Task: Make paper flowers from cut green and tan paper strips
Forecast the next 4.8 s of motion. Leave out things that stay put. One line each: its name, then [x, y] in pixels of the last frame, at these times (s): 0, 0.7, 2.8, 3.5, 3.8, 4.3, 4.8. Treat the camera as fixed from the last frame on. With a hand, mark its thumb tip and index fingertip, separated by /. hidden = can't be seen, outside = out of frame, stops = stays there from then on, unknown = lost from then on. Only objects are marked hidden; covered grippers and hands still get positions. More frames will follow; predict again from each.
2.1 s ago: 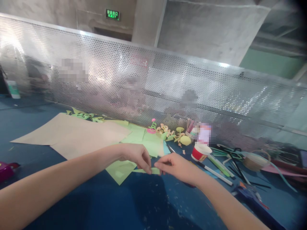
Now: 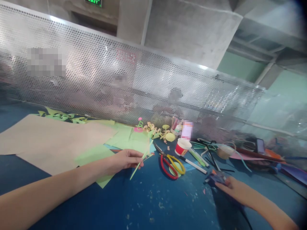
rolled green paper stem: [142, 160] [141, 160] [143, 167] [143, 167] [143, 167] [143, 167] [142, 169]
blue hot glue gun: hidden [199, 165] [170, 180] [170, 179] [176, 176] [204, 167] [171, 182]
left hand: [145, 160]/[145, 162] [144, 161]/[145, 163] [144, 169]/[150, 166] [144, 170]/[149, 170] [145, 169]/[148, 172] [145, 169]/[146, 173] [145, 170]/[149, 169]

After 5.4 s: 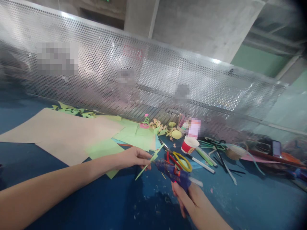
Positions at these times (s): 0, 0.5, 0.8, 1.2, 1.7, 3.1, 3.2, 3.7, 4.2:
rolled green paper stem: [150, 162] [150, 162] [150, 162] [152, 159] [155, 160] [155, 163] [156, 163] [156, 163] [158, 160]
blue hot glue gun: [176, 175] [189, 167] [227, 182] [227, 187] [227, 196] stops
left hand: [152, 164]/[157, 161] [152, 163]/[155, 165] [151, 163]/[154, 166] [153, 162]/[156, 164] [156, 161]/[162, 160] [157, 163]/[162, 164] [157, 163]/[162, 163] [158, 165]/[161, 166] [158, 169]/[160, 170]
right hand: [174, 182]/[172, 191] [188, 174]/[187, 186] [229, 191]/[221, 185] [186, 165]/[180, 162] [163, 153]/[160, 149] [161, 153]/[157, 155] [161, 153]/[156, 155] [159, 154]/[156, 156] [162, 152]/[159, 153]

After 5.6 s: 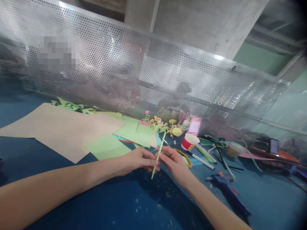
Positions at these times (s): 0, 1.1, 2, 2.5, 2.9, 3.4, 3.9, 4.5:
rolled green paper stem: [159, 155] [159, 161] [159, 161] [155, 163] [156, 164] [154, 161] [154, 163] [151, 163]
left hand: [159, 164]/[160, 166] [156, 173]/[162, 171] [157, 171]/[159, 174] [157, 168]/[155, 173] [157, 159]/[158, 169] [155, 160]/[160, 162] [156, 163]/[159, 164] [156, 158]/[157, 164]
right hand: [161, 154]/[157, 148] [166, 151]/[160, 151] [165, 151]/[160, 153] [161, 154]/[155, 154] [161, 153]/[156, 153] [160, 152]/[154, 152] [158, 156]/[153, 156] [160, 152]/[155, 156]

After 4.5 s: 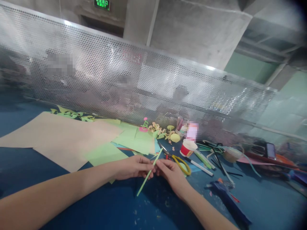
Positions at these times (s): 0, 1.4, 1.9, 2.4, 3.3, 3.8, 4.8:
rolled green paper stem: [150, 172] [140, 151] [138, 154] [136, 131] [142, 135] stops
red and yellow scissors: [177, 163] [170, 159] [168, 162] stops
left hand: [154, 167]/[156, 173] [148, 142]/[149, 145] [145, 139]/[146, 143] [130, 129]/[127, 131] [137, 133]/[134, 136] [139, 133]/[134, 136] [140, 134]/[136, 136]
right hand: [158, 161]/[153, 165] [169, 156]/[168, 166] [164, 162]/[164, 167] [166, 153]/[161, 167] [163, 157]/[159, 166] [164, 156]/[159, 165] [165, 155]/[157, 162]

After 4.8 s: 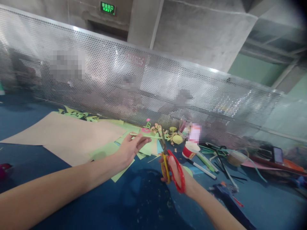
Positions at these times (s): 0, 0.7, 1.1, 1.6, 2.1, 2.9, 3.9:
rolled green paper stem: [146, 136] [144, 139] [146, 144] [148, 140] [149, 143] [156, 162] [160, 160]
red and yellow scissors: [169, 163] hidden hidden [177, 162] [180, 164] [183, 166] [183, 166]
left hand: [144, 134]/[140, 136] [147, 137]/[145, 139] [149, 142]/[148, 147] [148, 141]/[148, 145] [149, 147]/[149, 147] [156, 167]/[155, 164] [152, 165]/[155, 165]

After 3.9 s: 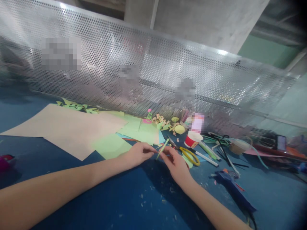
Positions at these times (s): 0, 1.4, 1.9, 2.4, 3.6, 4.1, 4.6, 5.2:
rolled green paper stem: [163, 149] [151, 141] [146, 133] [148, 139] [147, 147] [157, 149] [174, 141] [190, 153]
red and yellow scissors: [186, 154] [179, 154] [183, 149] [179, 154] [180, 155] [183, 150] [192, 150] [192, 150]
left hand: [154, 154]/[158, 154] [151, 138]/[152, 136] [148, 132]/[149, 135] [153, 133]/[156, 138] [156, 139]/[158, 145] [155, 137]/[154, 141] [157, 139]/[159, 139] [186, 174]/[187, 170]
right hand: [162, 153]/[159, 153] [178, 151]/[183, 152] [175, 143]/[175, 152] [167, 150]/[174, 161] [167, 149]/[177, 164] [183, 148]/[184, 148] [175, 150]/[174, 150] [189, 159]/[188, 157]

